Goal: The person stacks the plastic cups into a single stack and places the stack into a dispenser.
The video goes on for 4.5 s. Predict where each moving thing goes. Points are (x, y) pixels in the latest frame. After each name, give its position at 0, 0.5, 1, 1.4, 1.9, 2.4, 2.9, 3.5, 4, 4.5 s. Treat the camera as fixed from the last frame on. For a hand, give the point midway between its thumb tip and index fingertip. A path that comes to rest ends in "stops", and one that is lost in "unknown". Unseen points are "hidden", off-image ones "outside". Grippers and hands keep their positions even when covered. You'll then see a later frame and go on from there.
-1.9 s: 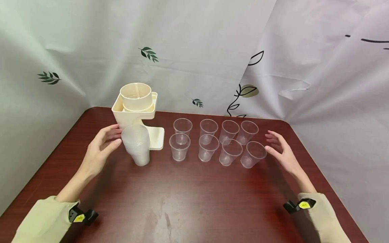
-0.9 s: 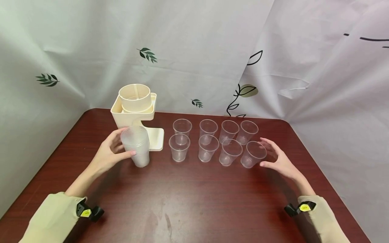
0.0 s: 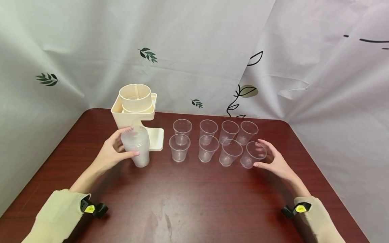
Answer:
clear plastic cup: (253, 154) (253, 154) (253, 154) (258, 150) (263, 143) (260, 136) (247, 130) (225, 127) (213, 125) (198, 126)
right hand: (256, 153) (254, 152) (254, 152) (258, 147) (264, 138) (260, 131) (246, 124) (223, 121) (211, 119) (194, 120)

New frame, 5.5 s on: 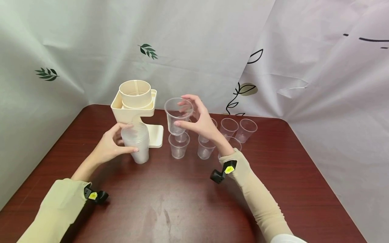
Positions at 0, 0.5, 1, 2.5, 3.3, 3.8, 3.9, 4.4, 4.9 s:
clear plastic cup: (179, 115) (172, 111) (163, 107) (137, 114) (136, 124) (136, 127) (136, 128) (135, 131) (135, 133)
right hand: (176, 110) (168, 104) (160, 99) (135, 109) (134, 119) (134, 122) (133, 123) (132, 126) (132, 129)

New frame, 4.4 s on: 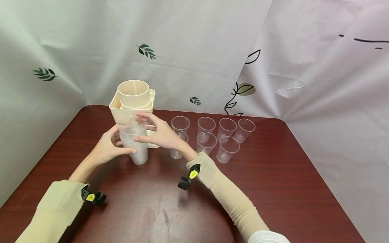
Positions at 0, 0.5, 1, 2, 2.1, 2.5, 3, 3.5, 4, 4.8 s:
right hand: (131, 126) (131, 129) (131, 129) (131, 130) (131, 130) (134, 131) (146, 131) (166, 128) (183, 125) (202, 121)

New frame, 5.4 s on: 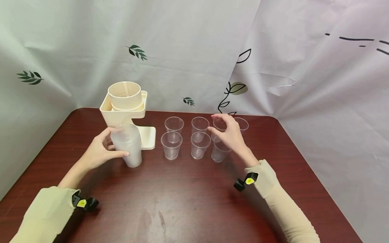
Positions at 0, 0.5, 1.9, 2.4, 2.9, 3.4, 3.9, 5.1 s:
right hand: (208, 122) (222, 123) (240, 125) (240, 124) (239, 125) (238, 127) (239, 125) (246, 116)

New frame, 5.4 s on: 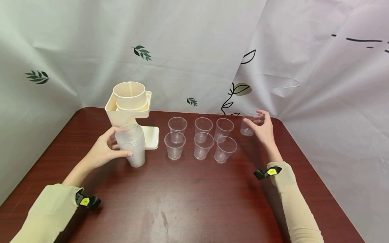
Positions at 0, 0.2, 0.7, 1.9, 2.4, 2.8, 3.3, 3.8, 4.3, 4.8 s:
clear plastic cup: (250, 123) (248, 123) (243, 121) (218, 119) (208, 117) (201, 115) (190, 113) (178, 113) (167, 113) (160, 113)
right hand: (251, 115) (248, 114) (242, 112) (215, 113) (206, 112) (197, 109) (188, 108) (176, 109) (165, 109) (159, 108)

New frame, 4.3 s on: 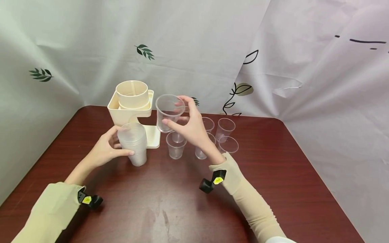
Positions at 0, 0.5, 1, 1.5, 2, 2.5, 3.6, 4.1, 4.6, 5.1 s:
clear plastic cup: (170, 113) (162, 112) (149, 111) (138, 115) (135, 120) (133, 125) (132, 131) (132, 132) stops
right hand: (167, 108) (162, 107) (149, 107) (139, 109) (134, 113) (132, 118) (130, 127) stops

